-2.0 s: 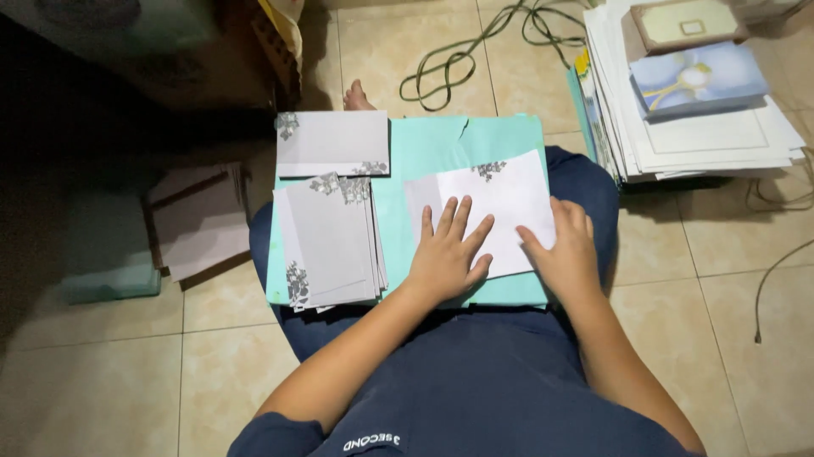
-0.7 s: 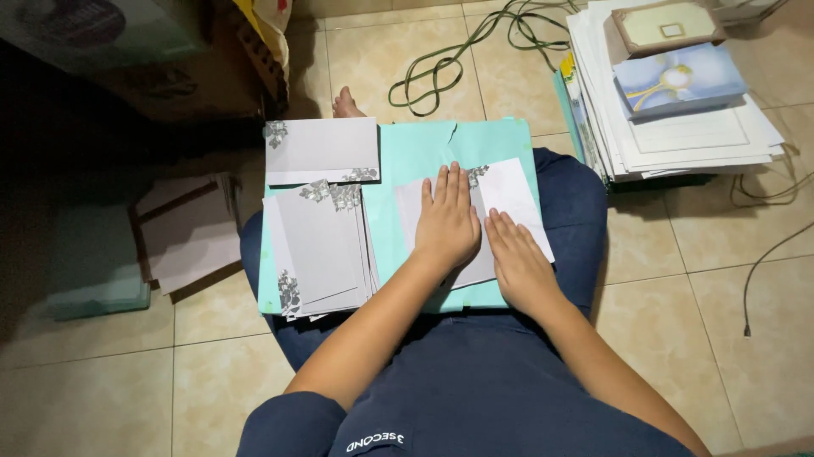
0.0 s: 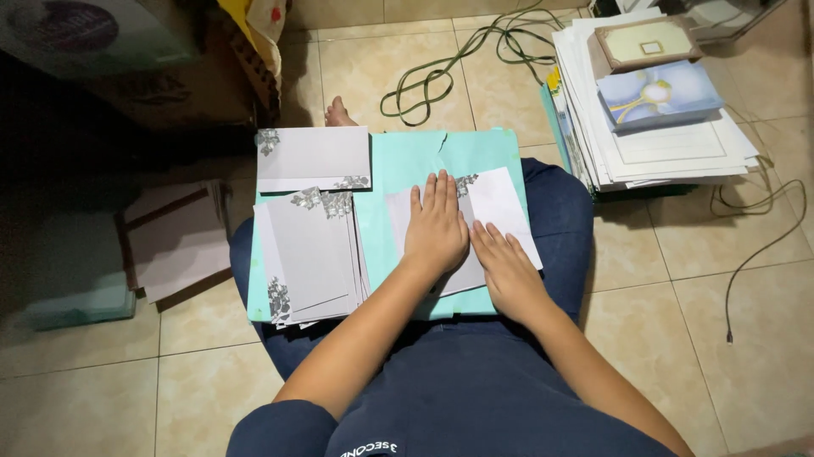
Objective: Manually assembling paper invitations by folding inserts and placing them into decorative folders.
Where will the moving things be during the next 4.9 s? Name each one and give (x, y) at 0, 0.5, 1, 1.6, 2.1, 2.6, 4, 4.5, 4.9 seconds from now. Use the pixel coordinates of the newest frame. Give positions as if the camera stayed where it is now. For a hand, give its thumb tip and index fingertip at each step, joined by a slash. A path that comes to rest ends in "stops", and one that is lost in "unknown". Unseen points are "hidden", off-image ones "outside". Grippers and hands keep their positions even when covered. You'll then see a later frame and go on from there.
left hand: (458, 214)/(450, 181) (455, 212)/(446, 180) (459, 212)/(461, 180) (454, 212)/(445, 178) (467, 217)/(464, 184) (461, 210)/(454, 177) (470, 251)/(466, 213) (480, 263)/(492, 225) (434, 278)/(452, 254)
right hand: (489, 263)/(470, 229) (486, 258)/(475, 223) (478, 227)/(466, 195) (478, 206)/(465, 174) (480, 223)/(470, 190) (488, 249)/(474, 215) (475, 210)/(467, 177) (496, 259)/(492, 232) (489, 247)/(486, 228)

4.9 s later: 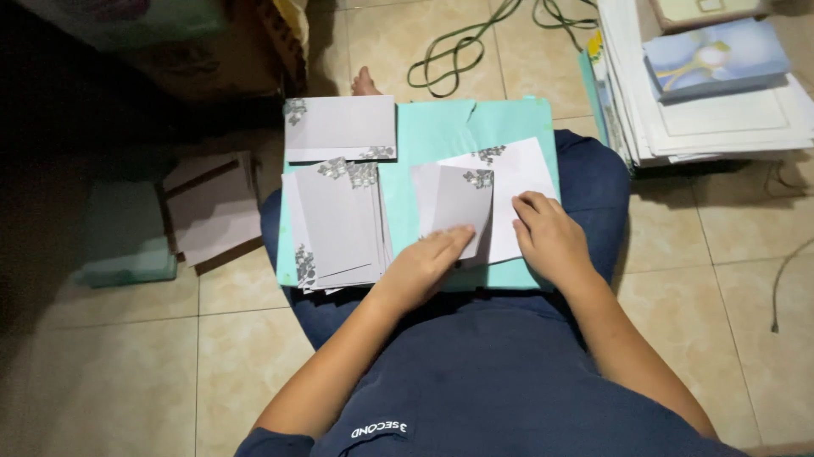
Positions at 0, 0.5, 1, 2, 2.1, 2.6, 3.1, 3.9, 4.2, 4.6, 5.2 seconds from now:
grey floral invitation card: (458, 213) (330, 225) stops
grey floral invitation card: (511, 184) (511, 184) (498, 187) (470, 205) (468, 205) (476, 208) (473, 210) (474, 205) (475, 204) (480, 210) (492, 207)
left hand: (456, 253)/(474, 228) (378, 284)/(371, 251) (504, 221)/(502, 184) (487, 210)/(488, 177) (489, 207)/(491, 172) (484, 192)/(484, 157) (480, 191)/(476, 153) (481, 187)/(473, 151) (483, 187)/(474, 151) (484, 177)/(483, 145) (483, 174)/(474, 140)
right hand: (515, 222)/(513, 203) (512, 229)/(514, 199) (513, 224)/(559, 189) (505, 220)/(495, 208) (508, 222)/(495, 206) (499, 195)/(489, 162) (501, 194)/(490, 162) (499, 182)/(487, 151) (518, 240)/(494, 204) (508, 205)/(494, 172) (509, 204)/(488, 172)

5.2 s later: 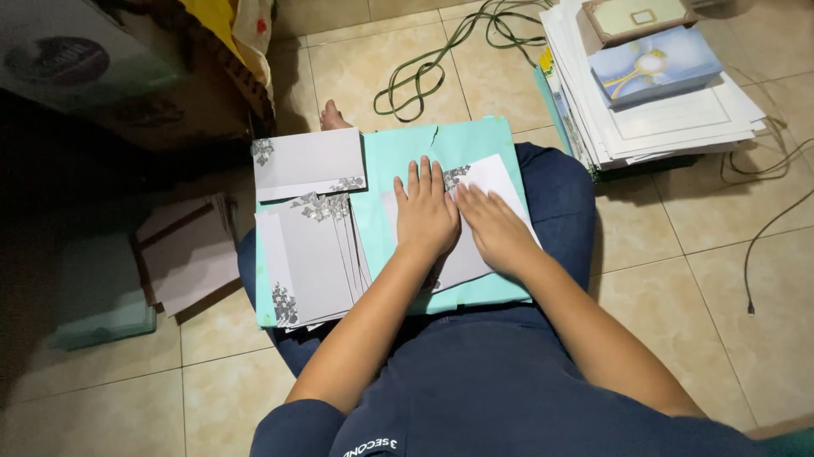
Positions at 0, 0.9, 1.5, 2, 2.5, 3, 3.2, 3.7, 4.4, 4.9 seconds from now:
grey floral invitation card: (444, 234) (447, 233) (445, 239) (438, 234) (440, 232) (441, 231) (441, 235) (444, 236) (436, 234) (315, 254)
left hand: (447, 196)/(436, 165) (453, 197)/(451, 167) (455, 206)/(446, 175) (457, 205)/(450, 172) (454, 224)/(444, 186) (455, 219)/(441, 185) (454, 200)/(445, 168) (462, 235)/(459, 199) (436, 288)/(475, 247) (365, 312)/(368, 272)
right hand: (476, 222)/(453, 194) (497, 257)/(478, 226) (492, 263)/(474, 232) (481, 244)/(466, 213) (469, 204)/(447, 178) (466, 197)/(444, 170) (480, 231)/(463, 202) (465, 197)/(449, 172) (487, 192)/(474, 177) (481, 198)/(472, 183)

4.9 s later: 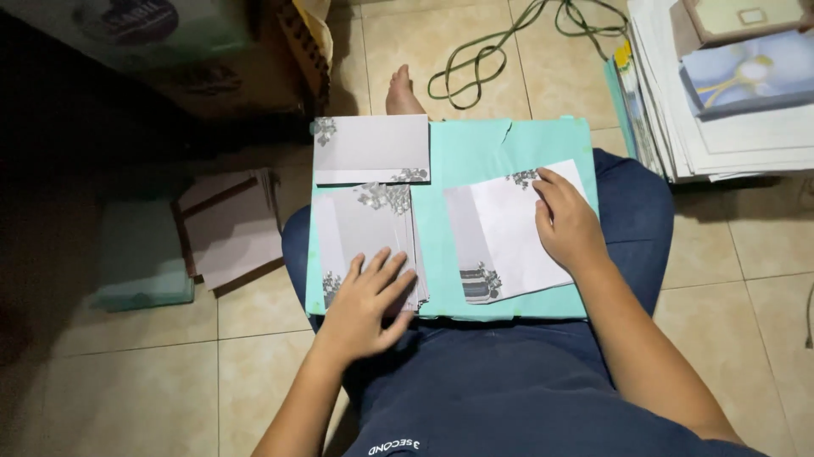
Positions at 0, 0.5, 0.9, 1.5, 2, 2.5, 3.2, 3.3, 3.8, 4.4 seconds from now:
grey floral invitation card: (519, 234) (516, 227) (519, 227) (490, 235) stops
left hand: (410, 311)/(416, 271) (525, 263)/(525, 224) (520, 256)/(530, 222) (494, 234)/(493, 194) (511, 221)/(508, 181) (513, 213)/(505, 176) (513, 222)/(506, 185) (511, 215)/(502, 178) (513, 202)/(514, 171) (514, 223)/(512, 187)
right hand: (541, 201)/(533, 184) (565, 239)/(588, 218) (565, 239)/(587, 211) (522, 242)/(510, 214) (526, 219)/(519, 184) (530, 217)/(520, 183) (529, 217)/(516, 183) (530, 221)/(519, 187) (528, 216)/(519, 181) (524, 216)/(516, 182)

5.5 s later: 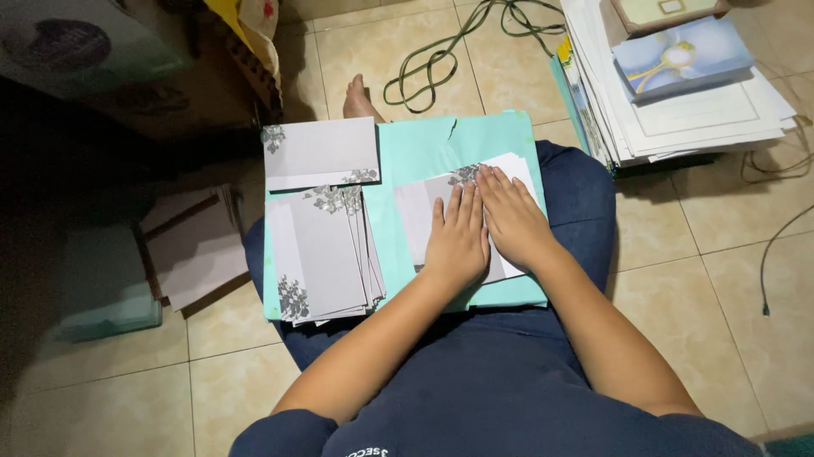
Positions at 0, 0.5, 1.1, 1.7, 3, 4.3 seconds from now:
grey floral invitation card: (457, 228) (458, 231) (451, 229) (333, 241) (324, 252) (324, 252)
grey floral invitation card: hidden hidden (506, 207) (506, 207) (469, 227) (454, 232)
left hand: (484, 229)/(478, 192) (485, 255)/(479, 216) (498, 286)/(495, 242) (353, 287)/(363, 258) (484, 238)/(479, 205) (470, 212)/(469, 176)
right hand: (486, 207)/(476, 175) (491, 217)/(482, 184) (526, 240)/(518, 216) (501, 221)/(519, 220) (545, 216)/(502, 207) (495, 239)/(484, 206)

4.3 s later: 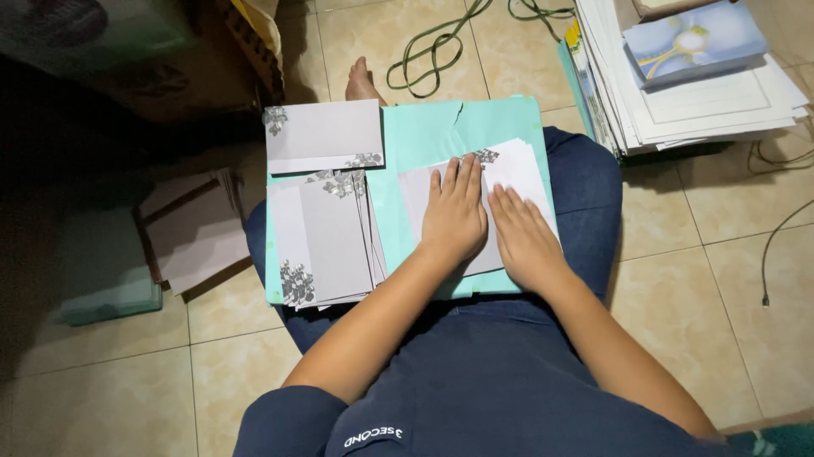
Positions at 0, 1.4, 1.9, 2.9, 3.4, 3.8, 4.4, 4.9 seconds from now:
grey floral invitation card: (459, 220) (464, 216) (465, 216) (466, 214) (459, 217) (450, 230) (330, 232) (324, 234)
grey floral invitation card: hidden hidden hidden hidden hidden (478, 223) (478, 223) (483, 207)
left hand: (477, 199)/(476, 162) (481, 215)/(477, 175) (486, 220)/(482, 182) (487, 200)/(477, 162) (504, 269)/(503, 215) (438, 277)/(476, 240) (404, 276)/(410, 234) (490, 229)/(489, 189)
right hand: (501, 227)/(490, 193) (495, 191)/(481, 160) (500, 203)/(487, 170) (510, 234)/(498, 200) (504, 176)/(490, 137) (494, 173)/(489, 144) (512, 215)/(552, 173) (524, 211)/(549, 182)

